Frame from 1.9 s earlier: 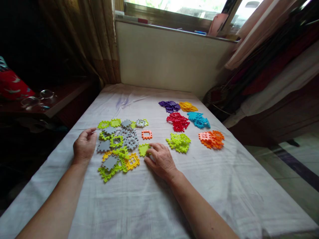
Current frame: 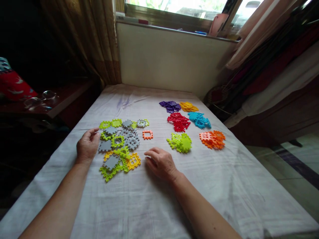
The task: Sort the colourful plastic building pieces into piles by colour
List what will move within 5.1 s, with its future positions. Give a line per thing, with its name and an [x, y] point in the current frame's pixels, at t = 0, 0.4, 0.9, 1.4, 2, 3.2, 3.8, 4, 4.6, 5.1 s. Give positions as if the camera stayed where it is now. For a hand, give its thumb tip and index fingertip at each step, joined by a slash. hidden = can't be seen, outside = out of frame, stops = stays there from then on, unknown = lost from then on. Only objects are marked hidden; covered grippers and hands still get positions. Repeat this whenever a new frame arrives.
green triangle tile: [124, 153] [124, 154] [160, 135] [171, 138] [171, 138] [171, 138] hidden hidden hidden hidden
green toothed tile: [119, 165] [119, 165] [119, 165] [119, 165] [116, 166] [143, 146] [181, 140] [180, 141] hidden hidden
grey square window tile: hidden hidden hidden hidden hidden [138, 142] [160, 148] [160, 148] [154, 147] [145, 147]
right hand: [147, 158]/[143, 156] [127, 160]/[128, 155] [163, 141]/[162, 141] [160, 143]/[159, 144] [114, 173]/[116, 162] [149, 144]/[145, 138] [180, 144]/[177, 140] [183, 145]/[179, 142] [154, 155]/[151, 152] [111, 174]/[108, 163]

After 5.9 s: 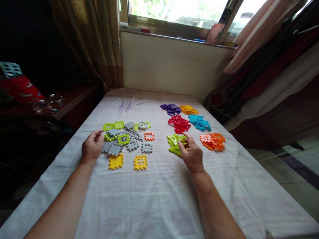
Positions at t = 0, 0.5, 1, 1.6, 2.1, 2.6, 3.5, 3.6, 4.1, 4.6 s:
green arched frame tile: [109, 138] [109, 138] [110, 137] [122, 138] [142, 151] [154, 146] [181, 140] [181, 140] [181, 138] hidden
left hand: [103, 135]/[102, 131] [108, 139]/[107, 133] [110, 139]/[107, 134] [119, 139]/[118, 133] [138, 150]/[137, 142] [139, 152]/[141, 147] [113, 143]/[114, 145] [111, 141]/[112, 147] [109, 140]/[105, 134] [106, 140]/[102, 136]
right hand: [180, 140]/[180, 135] [186, 142]/[183, 137] [167, 149]/[162, 147] [159, 154]/[157, 143] [146, 159]/[144, 149] [161, 149]/[156, 145] [181, 142]/[178, 142] [179, 142]/[177, 142] [174, 144]/[171, 144] [172, 145]/[168, 144]

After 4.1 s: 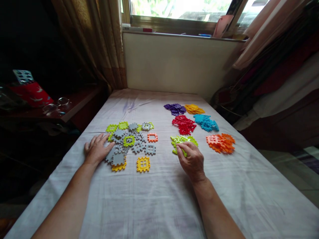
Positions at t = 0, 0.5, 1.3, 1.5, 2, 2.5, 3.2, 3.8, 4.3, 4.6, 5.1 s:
green square frame tile: [110, 137] [109, 138] [154, 152] [154, 153] [190, 140] [189, 143] hidden hidden hidden hidden hidden
green square frame tile: [129, 141] [129, 141] [129, 141] [129, 141] [130, 141] [128, 141] [148, 149] [187, 141] [186, 142] hidden hidden
solid grey square tile: [133, 126] [133, 126] [133, 126] [133, 126] [133, 126] [133, 126] [133, 126] [133, 126] [133, 126] [133, 126] [123, 143]
left hand: [114, 142]/[110, 135] [110, 142]/[107, 137] [148, 158]/[149, 148] [148, 159]/[149, 149] [131, 147]/[132, 141] [127, 147]/[127, 144] [144, 156]/[147, 153] [138, 152]/[140, 144] [128, 146]/[127, 144] [109, 137]/[110, 135] [116, 140]/[116, 134]
right hand: [178, 146]/[175, 146] [175, 147]/[172, 146] [161, 154]/[158, 146] [159, 153]/[157, 149] [193, 140]/[194, 140] [197, 140]/[194, 140] [158, 154]/[157, 145] [191, 140]/[191, 137] [186, 140]/[182, 137] [139, 134]/[140, 124] [126, 147]/[126, 146]

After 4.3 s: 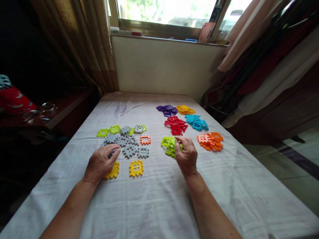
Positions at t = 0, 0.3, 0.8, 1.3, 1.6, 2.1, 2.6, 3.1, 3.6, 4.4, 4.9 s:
solid grey square tile: [125, 129] [125, 129] [114, 148] [116, 150] stops
solid green tile: [132, 131] [132, 131] [132, 131] [126, 132] [134, 130] [181, 140] [179, 140] hidden hidden hidden hidden
green toothed tile: [144, 128] [144, 128] [144, 128] [144, 128] [144, 128] [144, 128] [144, 128] [140, 128] [140, 131] [175, 139] hidden
left hand: [119, 150]/[119, 148] [99, 143]/[100, 140] [107, 145]/[107, 139] [109, 146]/[110, 142] stops
right hand: [177, 141]/[173, 138] [131, 137]/[132, 127] [117, 152]/[117, 150] [127, 133]/[128, 135] [136, 130]/[134, 128] [186, 136]/[185, 138] [145, 132]/[146, 126] [136, 135]/[133, 133] [141, 129]/[142, 131] [178, 136]/[175, 136] [155, 138]/[152, 139]

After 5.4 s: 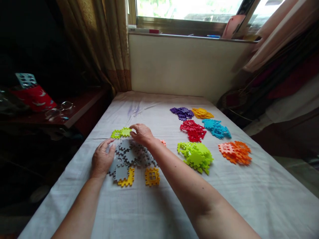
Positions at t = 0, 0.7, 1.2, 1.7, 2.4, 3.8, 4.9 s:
solid green square tile: [126, 132] [163, 139] [191, 145] hidden hidden hidden hidden
green arched frame tile: [117, 134] [117, 134] [117, 134] [117, 134] [147, 129] hidden hidden
pile of green tiles: [196, 156] [196, 156] [196, 156] [196, 156] [196, 156] [164, 132] [157, 113]
left hand: [113, 145]/[114, 141] [113, 146]/[115, 141] [114, 146]/[115, 142] [100, 142]/[100, 138] [102, 141]/[101, 138] [150, 156]/[152, 148] [151, 158]/[153, 149]

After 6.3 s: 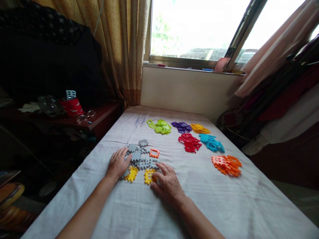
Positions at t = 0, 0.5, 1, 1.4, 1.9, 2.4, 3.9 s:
yellow window tile: [150, 176] [159, 169] [195, 136] [199, 126] hidden hidden hidden
left hand: [129, 155]/[128, 149] [126, 153]/[125, 148] [125, 152]/[124, 148] [125, 152]/[122, 148] [132, 159]/[131, 149] [126, 154]/[129, 148] [132, 157]/[132, 154]
right hand: [153, 183]/[153, 178] [164, 170]/[161, 171] [197, 136]/[195, 139] [202, 127]/[199, 128] [155, 159]/[153, 160] [136, 174]/[138, 176] [159, 154]/[158, 151]

